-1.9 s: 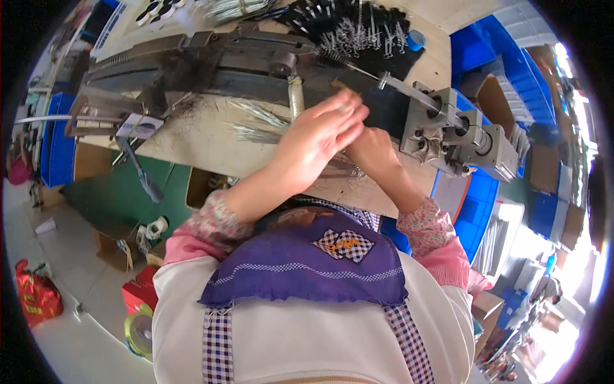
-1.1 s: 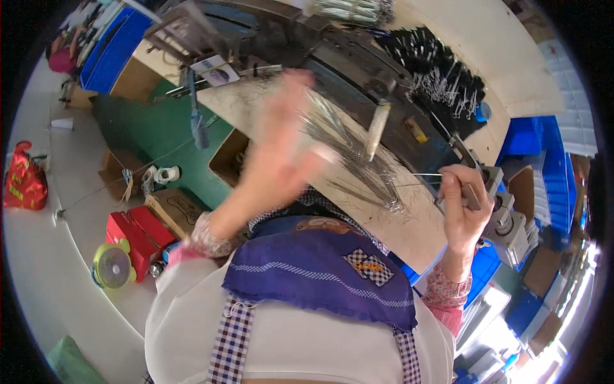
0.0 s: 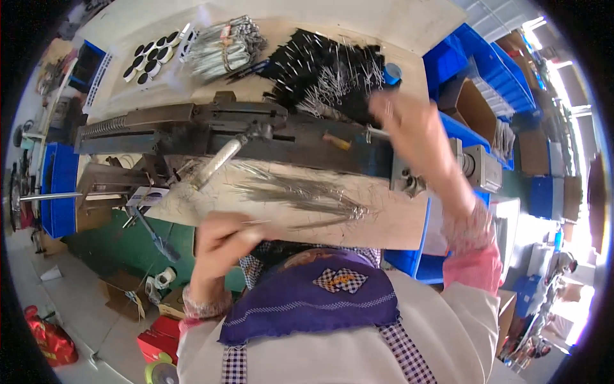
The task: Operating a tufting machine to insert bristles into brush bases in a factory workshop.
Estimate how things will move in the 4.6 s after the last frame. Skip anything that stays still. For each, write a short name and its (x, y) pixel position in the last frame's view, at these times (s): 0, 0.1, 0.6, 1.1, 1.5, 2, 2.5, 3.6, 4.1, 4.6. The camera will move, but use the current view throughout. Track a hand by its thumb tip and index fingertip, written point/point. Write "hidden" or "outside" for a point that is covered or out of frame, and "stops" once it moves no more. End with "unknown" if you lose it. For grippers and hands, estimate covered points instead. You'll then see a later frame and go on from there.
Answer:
yellow bristle tray: (337, 141) (337, 141) (337, 141) (337, 141) (337, 141) (337, 141) hidden (338, 165) (374, 124) (323, 118)
silver clamp lever: (217, 161) (217, 161) (217, 161) (236, 159) (285, 169) (231, 154) (243, 162) hidden (274, 159) (274, 159)
flat metal blade: hidden hidden (340, 115) (306, 119) (313, 111) (321, 102) (306, 126) (339, 154) (381, 112) (338, 87)
wire-stem brush: (283, 227) (290, 205) (319, 115) (290, 116) (325, 119) (325, 119) (325, 119) (325, 119) (331, 122) (317, 114)
left hand: (248, 221)/(258, 227) (323, 197)/(317, 202) (301, 123)/(306, 120) (248, 138)/(282, 144) (248, 182)/(254, 190) (226, 132)/(250, 170) (242, 154)/(284, 156) (282, 161)/(292, 171) (319, 121)/(329, 136) (311, 121)/(333, 133)
right hand: (379, 109)/(378, 104) (384, 71)/(395, 74) (331, 125)/(328, 115) (300, 123)/(304, 113) (335, 162)/(321, 148) (308, 117)/(308, 111) (310, 125)/(307, 119) (339, 162)/(349, 155) (382, 131)/(379, 122) (334, 109)/(321, 101)

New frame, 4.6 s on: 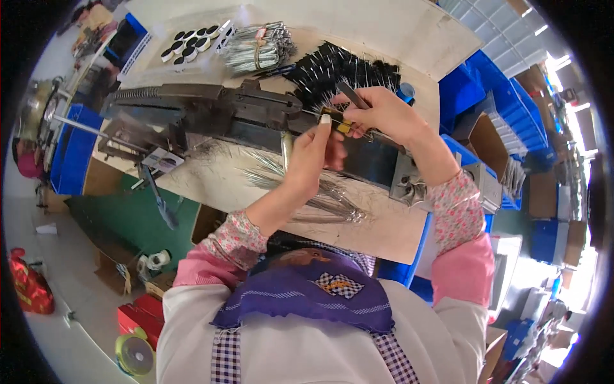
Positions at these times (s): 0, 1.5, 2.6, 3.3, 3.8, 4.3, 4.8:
yellow bristle tray: (336, 121) (316, 111) (323, 126) (353, 153) stops
silver clamp lever: (287, 149) (287, 149) (287, 149) (287, 149) (287, 149) (309, 138) (243, 141)
blue-handled lever: (166, 211) (166, 211) (166, 211) (134, 217) (173, 206) stops
flat metal blade: (352, 95) hidden hidden (355, 203) (411, 186) (346, 134) (365, 131)
wire-stem brush: (331, 118) hidden (325, 113) (335, 119) (335, 119) (338, 120) (371, 71)
wire-stem brush: hidden hidden hidden hidden (364, 187) (359, 170) (355, 154)
left hand: (325, 122)/(343, 136) (285, 111)/(329, 113) (304, 111)/(325, 117) (146, 213)/(118, 205) (343, 228)/(339, 186) (314, 157)/(321, 174) (317, 197)/(314, 213)
right hand: (347, 113)/(337, 106) (344, 122)/(332, 113) (348, 158)/(349, 142) (353, 210)/(352, 201) (385, 178)/(388, 170) (363, 142)/(358, 130) (381, 95)/(386, 92)

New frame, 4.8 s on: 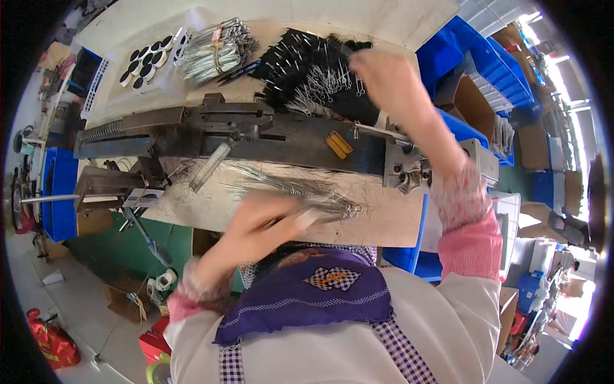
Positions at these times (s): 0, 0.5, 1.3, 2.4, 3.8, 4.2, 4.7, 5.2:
yellow bristle tray: (339, 145) (339, 145) (339, 145) (339, 145) (298, 121) (308, 113) (292, 114) (295, 117)
silver clamp lever: (211, 165) (211, 165) hidden (260, 167) (262, 157) stops
flat metal blade: (345, 122) (368, 116) (305, 104) (275, 121) (306, 99) (317, 78) (308, 93) (297, 110)
wire-stem brush: (337, 154) (331, 137) (284, 106) hidden (287, 120) (297, 113) hidden hidden
left hand: (305, 209)/(304, 224) (325, 150)/(313, 157) (267, 110)/(274, 101) (280, 165)/(274, 160) (304, 120)/(314, 134) (294, 113)/(316, 126) (251, 119)/(307, 111) (250, 119)/(301, 111)
right hand: (357, 77)/(362, 72) (351, 122)/(356, 111) (303, 106)/(299, 99) (289, 119)/(284, 112) (313, 113)/(305, 111) (313, 100)/(304, 95) (320, 131)/(301, 111) (324, 110)/(317, 107)

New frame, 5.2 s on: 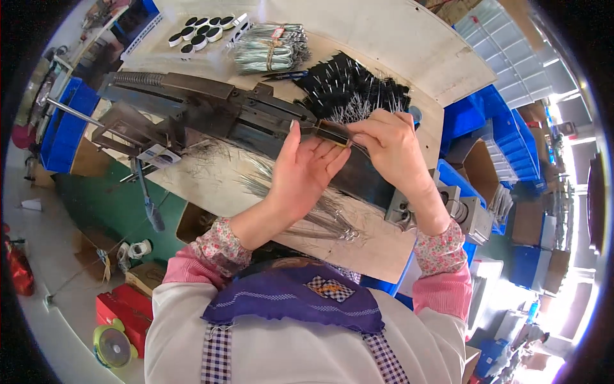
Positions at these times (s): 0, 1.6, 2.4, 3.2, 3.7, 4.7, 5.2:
yellow bristle tray: (333, 133) (349, 169) (349, 169) (349, 169) (349, 169) (349, 169) hidden
silver clamp lever: (288, 159) (288, 159) (288, 159) (234, 142) (232, 143) (290, 167) (243, 148)
flat metal blade: (336, 128) (330, 214) (427, 218) (350, 169) (379, 159) (332, 128) (324, 133)
wire-stem brush: hidden hidden (379, 217) (372, 183) (368, 166) (315, 123) hidden
left hand: (293, 121)/(339, 130) (296, 207)/(310, 182) (349, 257)/(351, 199) (194, 163)/(209, 166) (362, 167)/(356, 173) (315, 178)/(311, 169) (248, 121)/(282, 125)
right hand: (359, 135)/(354, 131) (340, 222)/(339, 212) (405, 206)/(404, 200) (368, 164)/(364, 153) (378, 166)/(384, 156) (323, 130)/(322, 122) (329, 137)/(322, 130)

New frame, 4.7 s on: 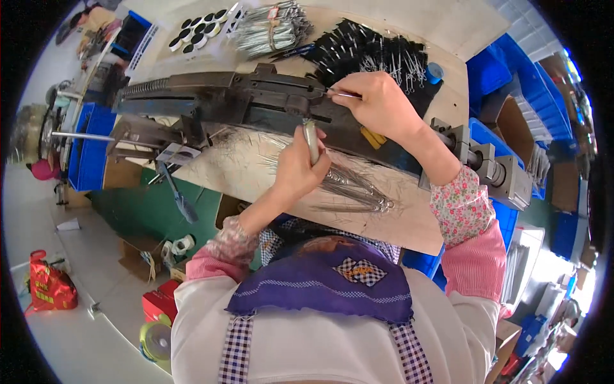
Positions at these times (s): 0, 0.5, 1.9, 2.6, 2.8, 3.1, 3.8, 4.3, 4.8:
yellow bristle tray: (373, 137) hidden (429, 168) (348, 99) (358, 95) (349, 99) (349, 102) (340, 91) (350, 105)
silver clamp lever: (311, 141) (252, 128) (307, 140) stops
flat metal blade: (345, 94) (338, 101) (444, 149) (374, 89) (380, 72) (371, 78) (347, 94) stops
wire-stem brush: (327, 92) hidden (369, 110) (336, 96) (339, 91) hidden hidden hidden hidden
left hand: (337, 148)/(332, 139) (250, 100)/(281, 97) (394, 119)/(394, 139) (350, 103)/(360, 119) (345, 96)/(364, 111) (313, 84)/(367, 97) (306, 95)/(354, 92) (304, 93)/(355, 96) (299, 96)/(352, 97)
right hand: (336, 97)/(334, 90) (344, 104)/(336, 98) (430, 152)/(441, 156) (365, 99)/(358, 96) (367, 91)/(358, 89) (390, 85)/(384, 72) (369, 102)/(363, 94) (368, 101)/(355, 95) (372, 101)/(367, 93)

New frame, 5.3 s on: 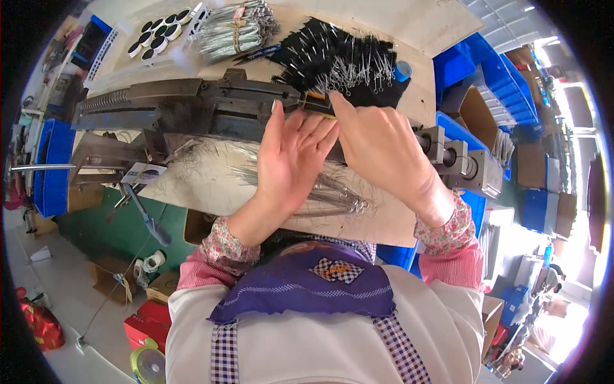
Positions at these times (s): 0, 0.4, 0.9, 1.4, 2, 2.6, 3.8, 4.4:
yellow bristle tray: (317, 102) (320, 113) (338, 140) stops
silver clamp lever: (283, 151) (283, 151) (283, 151) (283, 151) (296, 151) (226, 138) (218, 138) (281, 149)
blue-handled lever: (154, 228) (154, 228) (154, 228) (137, 223) (154, 232) stops
flat metal blade: (338, 141) (344, 169) (350, 196) (435, 171) (370, 124) hidden (336, 92) (309, 106)
wire-stem brush: hidden (319, 100) (336, 106) (336, 106) (339, 106) (389, 65) hidden hidden
wire-stem brush: hidden hidden hidden (389, 177) (331, 196) hidden (305, 91) (294, 101)
left hand: (275, 103)/(307, 122) (299, 105)/(322, 108) (258, 204)/(260, 169) (146, 219)/(120, 220) (295, 168)/(302, 177) (247, 179)/(266, 181) (209, 108)/(234, 123) (307, 157)/(300, 144)
right hand: (348, 126)/(341, 97) (355, 139)/(352, 124) (356, 199)/(351, 188) (416, 165)/(414, 164) (380, 129)/(374, 116) (396, 99)/(392, 87) (320, 104)/(320, 97) (316, 110)/(318, 103)

